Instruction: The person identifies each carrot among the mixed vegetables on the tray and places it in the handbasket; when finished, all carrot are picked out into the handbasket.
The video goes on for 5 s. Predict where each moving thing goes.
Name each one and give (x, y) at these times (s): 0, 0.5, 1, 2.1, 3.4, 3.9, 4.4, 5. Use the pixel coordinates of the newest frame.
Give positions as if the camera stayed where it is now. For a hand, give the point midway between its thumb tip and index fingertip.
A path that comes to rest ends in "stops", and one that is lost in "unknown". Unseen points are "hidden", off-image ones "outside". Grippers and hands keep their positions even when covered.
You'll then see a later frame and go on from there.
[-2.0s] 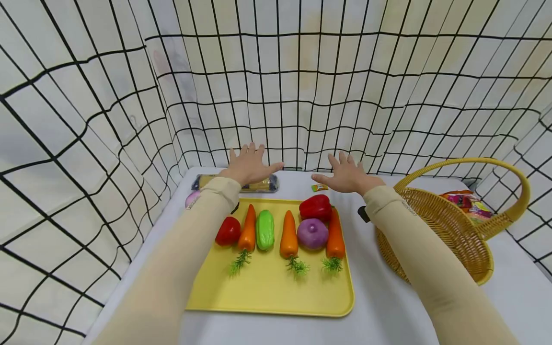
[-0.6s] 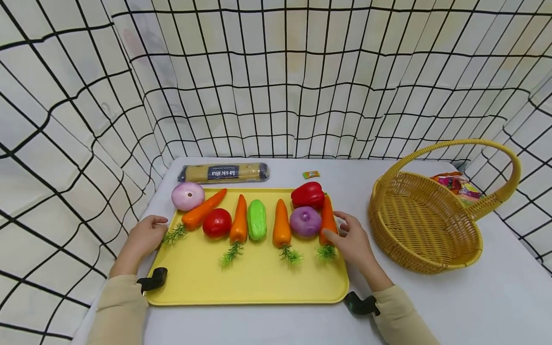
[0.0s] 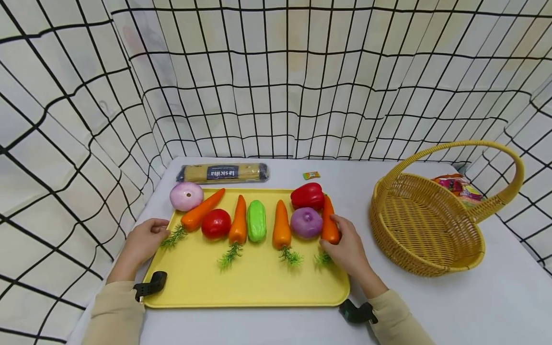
orange toy carrot with green leaves: (329, 222) (326, 218) (325, 215) (386, 203) (436, 206) (418, 210) (407, 219) (401, 226)
right hand: (316, 226) (313, 227) (317, 223) (393, 200) (443, 204) (418, 209) (405, 214) (404, 213)

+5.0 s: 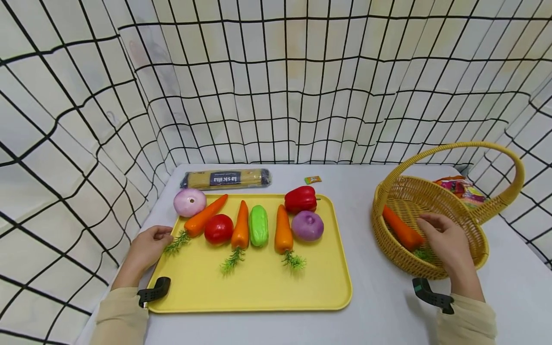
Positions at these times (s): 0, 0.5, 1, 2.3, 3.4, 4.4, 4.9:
orange toy carrot with green leaves: (283, 232) (283, 232) (283, 232) (282, 230) (285, 229) (317, 207) (338, 209)
right hand: (406, 216) (401, 204) (330, 219) (270, 229) (269, 240) (312, 214) (335, 215)

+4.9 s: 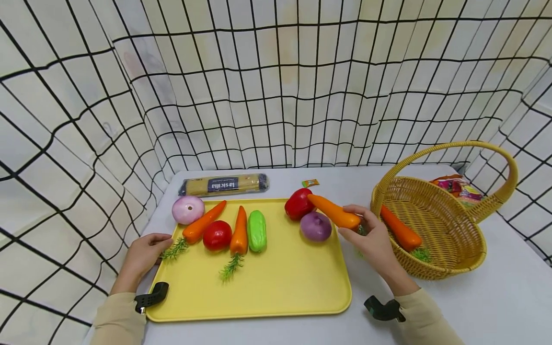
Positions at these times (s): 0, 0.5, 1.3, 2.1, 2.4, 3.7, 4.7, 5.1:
orange toy carrot with green leaves: (335, 212) (361, 208) (410, 211) (432, 211) (429, 211) (411, 221) stops
right hand: (331, 218) (364, 210) (424, 204) (442, 205) (434, 207) (408, 220) (403, 208) (366, 219)

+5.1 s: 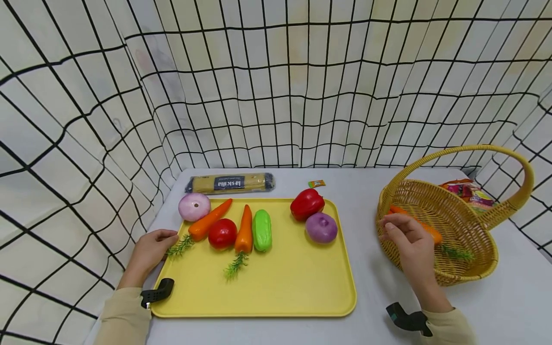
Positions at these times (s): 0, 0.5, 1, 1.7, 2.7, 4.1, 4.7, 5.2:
orange toy carrot with green leaves: (244, 232) (244, 232) (244, 232) (244, 232) (243, 231) (247, 235) (253, 232) (262, 221)
green toy cucumber: (262, 231) (262, 231) (262, 231) (262, 231) (263, 223) (270, 222) stops
right hand: (374, 221) (324, 233) (290, 238) (253, 244) (226, 244) (242, 250) (250, 242) (263, 231)

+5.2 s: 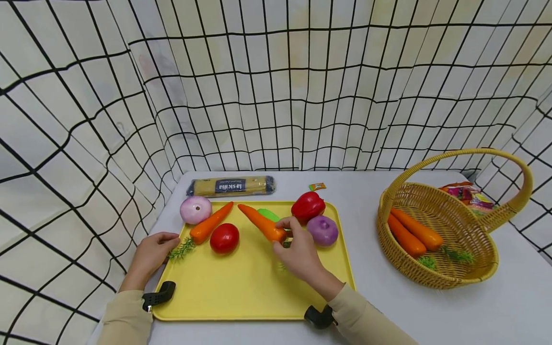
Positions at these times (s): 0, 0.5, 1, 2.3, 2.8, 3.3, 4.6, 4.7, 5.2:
orange toy carrot with green leaves: (263, 223) (294, 216) (317, 221) (386, 215) (409, 214) (432, 214) (432, 217) stops
right hand: (264, 234) (295, 221) (318, 224) (394, 218) (423, 214) (449, 214) (434, 217) stops

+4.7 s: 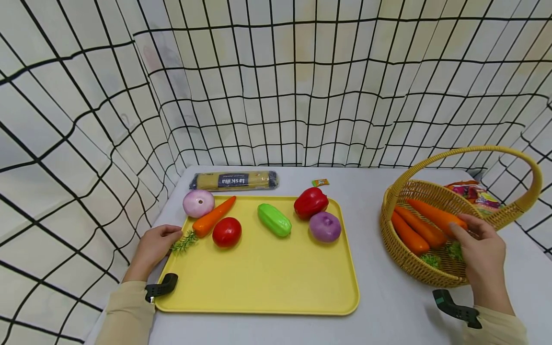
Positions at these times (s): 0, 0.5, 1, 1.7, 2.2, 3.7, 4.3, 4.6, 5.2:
red toy tomato: (227, 232) (227, 232) (227, 232) (227, 232) (227, 232) (227, 232) (230, 228) (237, 226) (245, 221)
right hand: (438, 216) (437, 218) (442, 215) (395, 218) (344, 232) (213, 231) (185, 231) (185, 229) (195, 221)

